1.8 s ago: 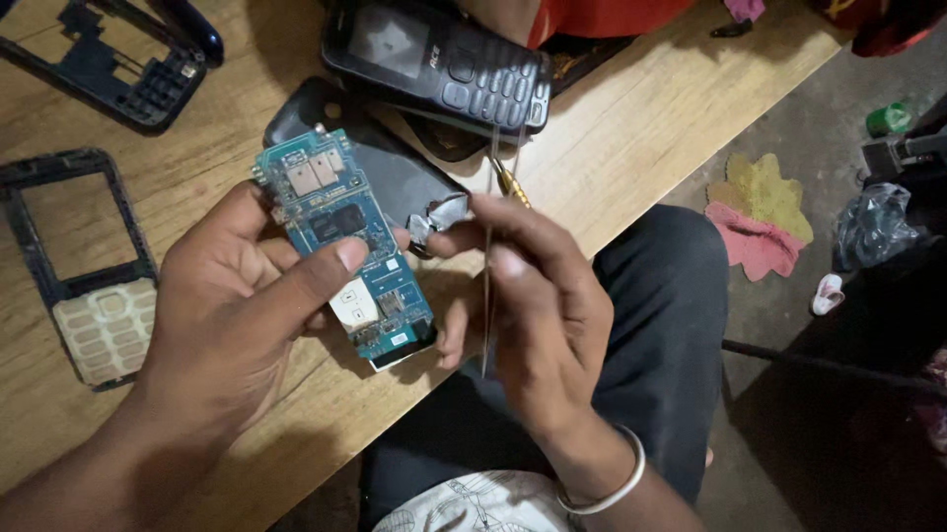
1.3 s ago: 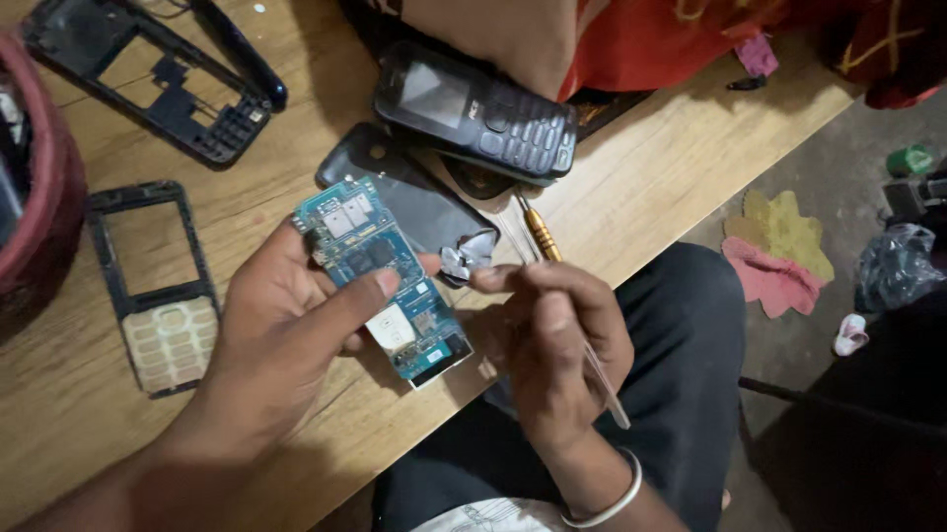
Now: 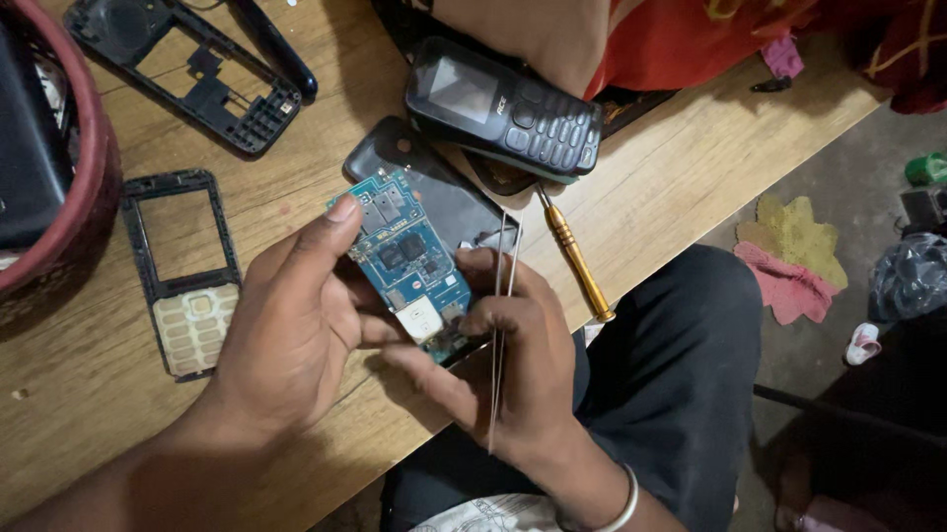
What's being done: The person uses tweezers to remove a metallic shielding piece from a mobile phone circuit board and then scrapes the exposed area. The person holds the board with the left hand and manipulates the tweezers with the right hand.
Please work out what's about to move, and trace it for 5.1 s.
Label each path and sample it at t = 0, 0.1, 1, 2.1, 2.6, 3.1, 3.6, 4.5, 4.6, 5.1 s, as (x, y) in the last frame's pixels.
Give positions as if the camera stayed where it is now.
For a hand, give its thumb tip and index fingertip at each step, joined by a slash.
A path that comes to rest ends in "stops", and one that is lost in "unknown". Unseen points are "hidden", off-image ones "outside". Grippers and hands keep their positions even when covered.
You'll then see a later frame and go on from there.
blue phone circuit board: (405, 266) (415, 265) (393, 322) (388, 325) (386, 328) (394, 322) stops
metal tweezers: (500, 328) (504, 356) (492, 376) (471, 394) (485, 371) (526, 406) (517, 401) (515, 397) (516, 395) (492, 406)
left hand: (333, 209)/(400, 203) (346, 191)/(408, 208) (344, 345)/(361, 235) (338, 356)/(344, 268) (360, 363)/(363, 271) (347, 357)/(348, 273) (347, 355)/(348, 278) stops
right hand: (393, 366)/(475, 316) (409, 349)/(478, 316) (473, 368)/(497, 313) (427, 375)/(449, 356) (447, 370)/(465, 341) (493, 371)/(473, 352) (465, 379)/(483, 361) (460, 373)/(484, 368) (458, 375)/(482, 370) (441, 382)/(456, 364)

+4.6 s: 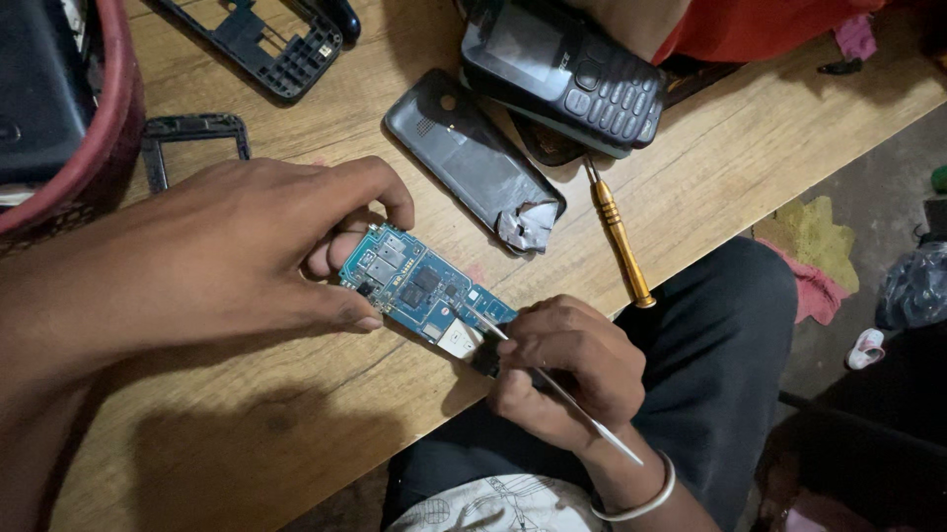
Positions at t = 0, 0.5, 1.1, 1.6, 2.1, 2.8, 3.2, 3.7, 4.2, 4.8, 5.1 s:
metal tweezers: (553, 384) (526, 393) (528, 390) (525, 396) (529, 390) (527, 396) stops
right hand: (492, 358)/(518, 355) (472, 364)/(492, 346) (470, 365)/(491, 349) (467, 380)/(484, 365) (470, 368)/(486, 349) (465, 386)/(485, 363) (467, 377)/(484, 359) (471, 371)/(486, 358) stops

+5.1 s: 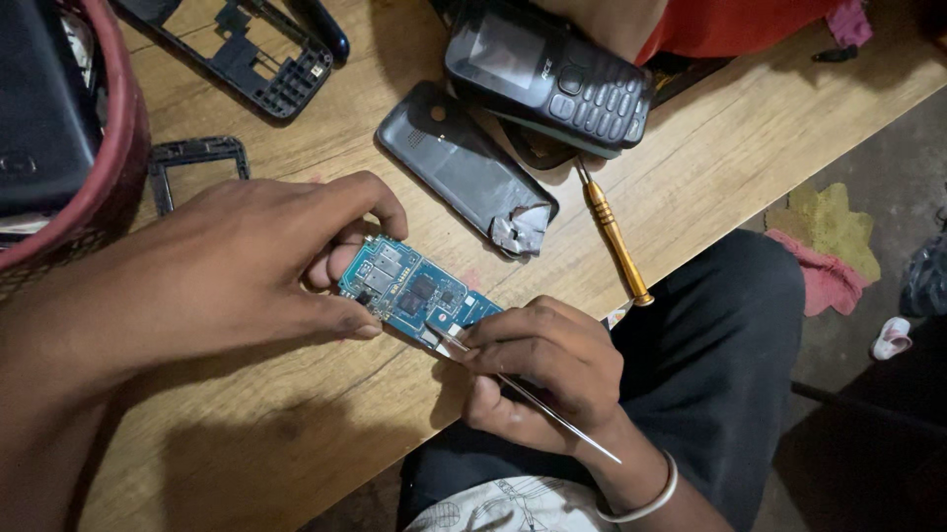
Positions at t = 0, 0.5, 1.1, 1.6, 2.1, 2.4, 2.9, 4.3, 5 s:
metal tweezers: (525, 395) (522, 393) (529, 390) (530, 380) (527, 385) (660, 378) (693, 170) (661, 183) (736, 227)
stacked black ACE keypad phones: (547, 75) (547, 75) (547, 75) (547, 75) (547, 75) (547, 75) (547, 75) (519, 114) (517, 123)
left hand: (380, 333)/(384, 243) (380, 338)/(383, 245) (376, 330)/(383, 241) (366, 322)/(370, 225) (364, 328)/(371, 230) (378, 325)/(373, 241) (361, 326)/(362, 240) (370, 324)/(371, 236) (359, 337)/(397, 228)
right hand: (469, 369)/(484, 359) (464, 370)/(477, 354) (477, 369)/(488, 352) (475, 364)/(482, 350) (473, 363)/(485, 353) (591, 329)/(584, 284) (585, 190)/(682, 145) (574, 222)/(651, 169) (617, 231)/(696, 204)

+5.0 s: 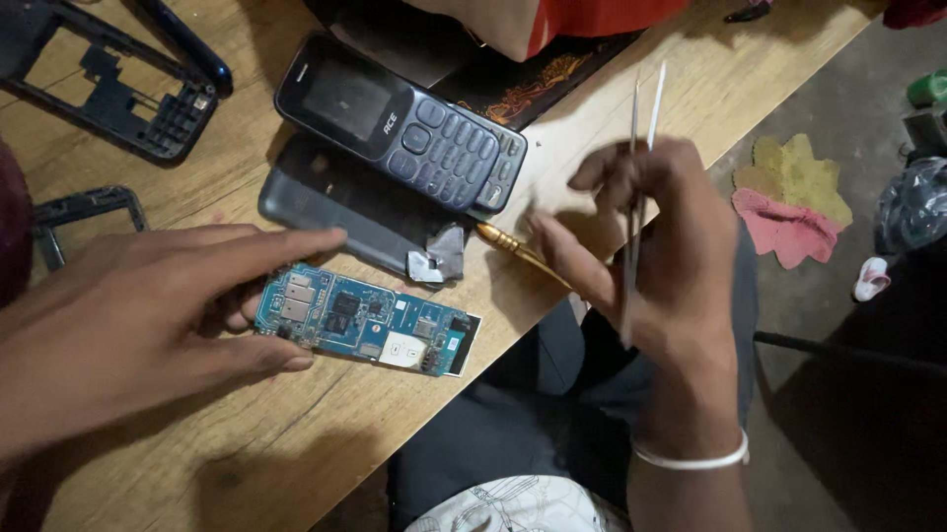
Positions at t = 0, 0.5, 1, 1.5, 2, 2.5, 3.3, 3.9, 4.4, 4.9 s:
blue phone circuit board: (365, 321) (368, 353) (357, 384) (369, 379) (366, 382) (371, 374) (354, 365) stops
metal tweezers: (636, 207) (489, 324) (325, 311) (597, 311) (456, 329) (517, 397) (474, 392) (464, 394) (459, 382) (448, 391)
black phone back cover: (360, 211) (361, 228) (207, 191) stops
gold screwdriver: (524, 254) (524, 254) (524, 254) (515, 250) (359, 263) (260, 233) stops
left hand: (283, 376)/(316, 253) (295, 394)/(328, 301) (288, 418)/(250, 356) (297, 421)/(318, 336) (289, 425)/(323, 324) (311, 415)/(342, 310) (303, 409)/(325, 323) (311, 413)/(325, 326) (302, 410)/(315, 339) (303, 408)/(307, 327)
right hand: (518, 229)/(592, 188) (454, 337)/(476, 326) (278, 334)/(267, 306) (535, 293)/(577, 300) (396, 332)/(433, 321) (495, 427)/(477, 357) (431, 400)/(438, 355) (425, 382)/(433, 356) (414, 368)/(418, 340) (415, 382)/(416, 358)

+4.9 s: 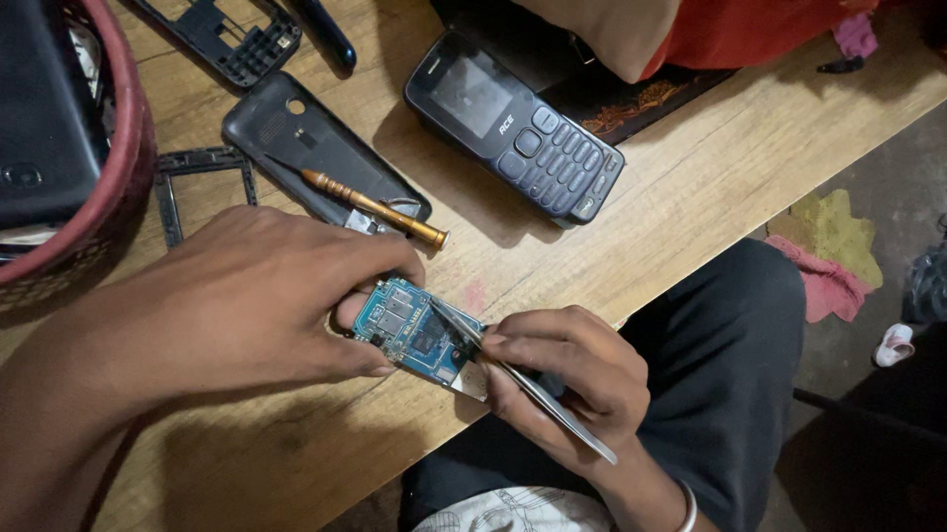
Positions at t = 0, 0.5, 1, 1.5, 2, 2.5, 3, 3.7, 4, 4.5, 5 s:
metal tweezers: (524, 381) (525, 380) (519, 382) (519, 375) (524, 381) (504, 400) (504, 407) (503, 403) (504, 403) stops
left hand: (380, 377)/(386, 300) (390, 380)/(405, 284) (390, 377)/(402, 282) (393, 379)/(406, 278) (395, 377)/(406, 288) (394, 382)/(403, 287) (393, 380)/(402, 282) (392, 378)/(401, 283) (391, 380)/(400, 292) (391, 379)/(401, 286) (384, 375)/(390, 294)
right hand: (488, 368)/(499, 345) (477, 360)/(485, 341) (473, 360)/(481, 341) (481, 357)/(489, 338) (481, 368)/(490, 348) (462, 391)/(466, 370) (459, 397)/(461, 374) (464, 389)/(464, 371) stops

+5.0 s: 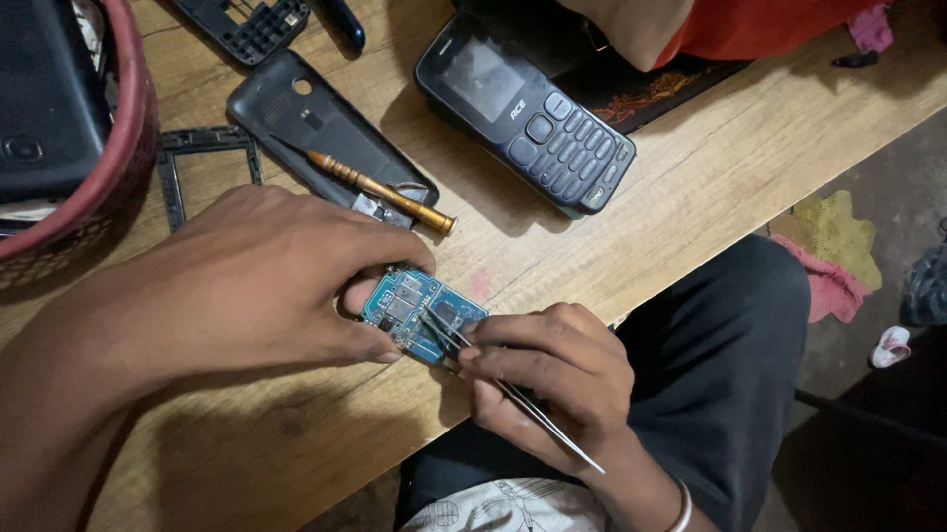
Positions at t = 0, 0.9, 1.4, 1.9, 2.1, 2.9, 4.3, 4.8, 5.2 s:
metal tweezers: (512, 390) (514, 387) (515, 387) (517, 390) (517, 390) (517, 387) (527, 375) (533, 374) (564, 374)
left hand: (389, 365)/(397, 283) (394, 367)/(408, 271) (392, 367)/(403, 278) (394, 364)/(411, 269) (392, 360)/(409, 267) (392, 357)/(408, 268) (390, 358)/(407, 267) (405, 360)/(424, 256) (394, 356)/(413, 269)
right hand: (473, 382)/(476, 365) (473, 374)/(476, 351) (474, 376)/(477, 350) (477, 374)/(476, 343) (476, 372)/(474, 345) (475, 370)/(476, 342) (486, 367)/(481, 334) (493, 363)/(492, 335) (515, 353)/(528, 329)

